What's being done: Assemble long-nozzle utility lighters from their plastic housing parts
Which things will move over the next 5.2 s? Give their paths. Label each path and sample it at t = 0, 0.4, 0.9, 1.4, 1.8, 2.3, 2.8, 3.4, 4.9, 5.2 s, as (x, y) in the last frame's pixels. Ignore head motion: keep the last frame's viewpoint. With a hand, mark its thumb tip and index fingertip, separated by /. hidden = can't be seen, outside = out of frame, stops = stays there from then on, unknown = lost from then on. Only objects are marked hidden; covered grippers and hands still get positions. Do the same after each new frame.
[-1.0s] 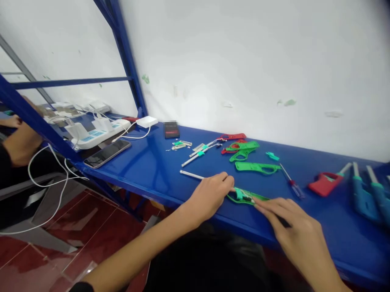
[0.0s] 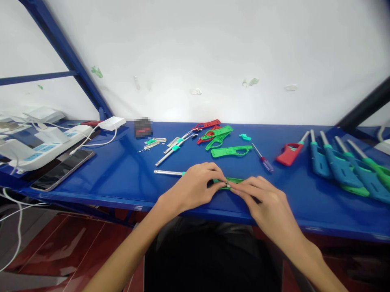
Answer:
left hand: (226, 183)/(230, 185) (225, 182)/(227, 187) (222, 182)/(226, 187) (221, 180)/(226, 186) (214, 183)/(225, 186) (212, 184)/(223, 188) (210, 185)/(222, 189) (208, 184)/(220, 189) (202, 185)/(218, 188) (206, 179)/(219, 179)
right hand: (236, 189)/(231, 186) (235, 189)/(230, 185) (241, 189)/(227, 186) (241, 188)/(225, 185) (242, 189)/(230, 184) (244, 190)/(228, 186) (243, 190)/(226, 187) (244, 190)/(225, 184) (243, 195)/(226, 190) (245, 195)/(226, 189)

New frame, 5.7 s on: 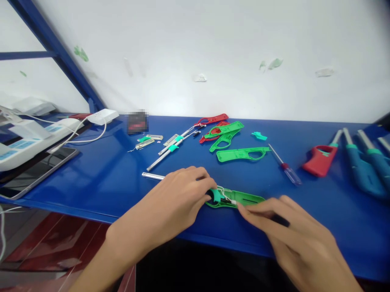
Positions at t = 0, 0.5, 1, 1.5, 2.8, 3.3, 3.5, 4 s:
open green lighter housing with metal nozzle: (221, 195) (218, 194) (221, 196) (238, 197) (246, 200) (244, 201) (244, 201) (242, 198)
left hand: (207, 195)/(216, 194) (191, 179)/(205, 189) (215, 192)/(222, 191) (227, 200)/(240, 206) (239, 196)/(236, 205) (236, 196)/(236, 207) (235, 197)/(235, 207) (232, 198)/(234, 205)
right hand: (264, 222)/(240, 214) (264, 222)/(238, 212) (264, 221)/(241, 213) (262, 221)/(241, 214) (261, 210)/(254, 206) (259, 211)/(252, 211) (258, 211)/(252, 211) (259, 214)/(246, 207)

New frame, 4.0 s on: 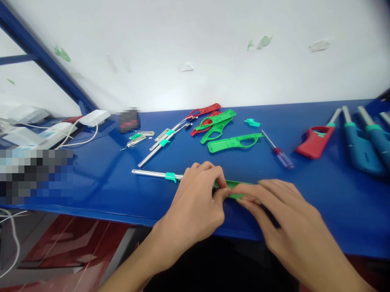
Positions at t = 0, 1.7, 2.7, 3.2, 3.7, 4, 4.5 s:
open green lighter housing with metal nozzle: (231, 186) (217, 188) (213, 188) (212, 188) (221, 200) stops
left hand: (222, 187)/(223, 194) (208, 184)/(208, 188) (195, 186)/(211, 179) (195, 181)/(206, 173) (204, 191)/(215, 190) (204, 193)/(215, 194) (197, 191)/(215, 194)

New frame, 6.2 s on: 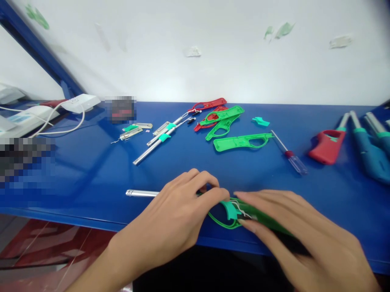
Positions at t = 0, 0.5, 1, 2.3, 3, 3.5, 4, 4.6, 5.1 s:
open green lighter housing with metal nozzle: (232, 209) (231, 208) (216, 205) stops
small teal plastic trigger: (261, 122) (261, 122) (261, 122) (261, 122) (270, 106) (266, 124) hidden hidden hidden
clear plastic gas tank: (144, 125) (144, 125) (144, 125) (144, 125) (144, 125) (144, 125) (144, 125) (158, 112) (226, 105)
left hand: (196, 202)/(228, 201) (202, 200)/(223, 197) (153, 124)/(153, 120) (174, 113)/(181, 117) (157, 111)/(168, 114) (144, 106)/(155, 108) (133, 115)/(129, 112) (139, 121)/(138, 117) (147, 132)/(147, 128)

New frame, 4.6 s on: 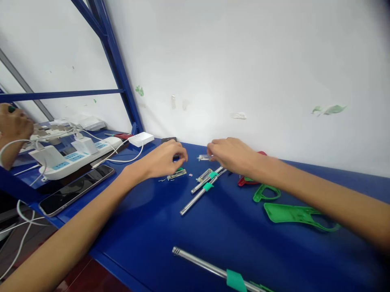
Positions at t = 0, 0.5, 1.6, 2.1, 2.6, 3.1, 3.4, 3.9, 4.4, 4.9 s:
clear plastic gas tank: (206, 158) (291, 175) (280, 237) (281, 239) (283, 240) (283, 240) (288, 237) (283, 247) (289, 254) (297, 249)
tiny white valve cap: (191, 174) hidden (267, 213) (274, 227) (275, 227) (276, 230) (273, 230) (275, 243) (279, 255) (283, 245)
left hand: (189, 165)/(187, 159) (193, 175)/(192, 170) (280, 211)/(273, 218) (289, 225)/(277, 229) (289, 225)/(278, 231) (290, 230)/(274, 235) (283, 233)/(270, 239) (278, 238)/(274, 256) (271, 246)/(282, 267) (291, 252)/(278, 254)
right hand: (210, 164)/(211, 155) (307, 191)/(306, 184) (293, 252)/(281, 258) (286, 246)/(278, 257) (289, 250)/(282, 263) (291, 248)/(288, 270) (308, 246)/(296, 265) (299, 247)/(298, 267) (300, 245)/(304, 270) (293, 228)/(323, 270)

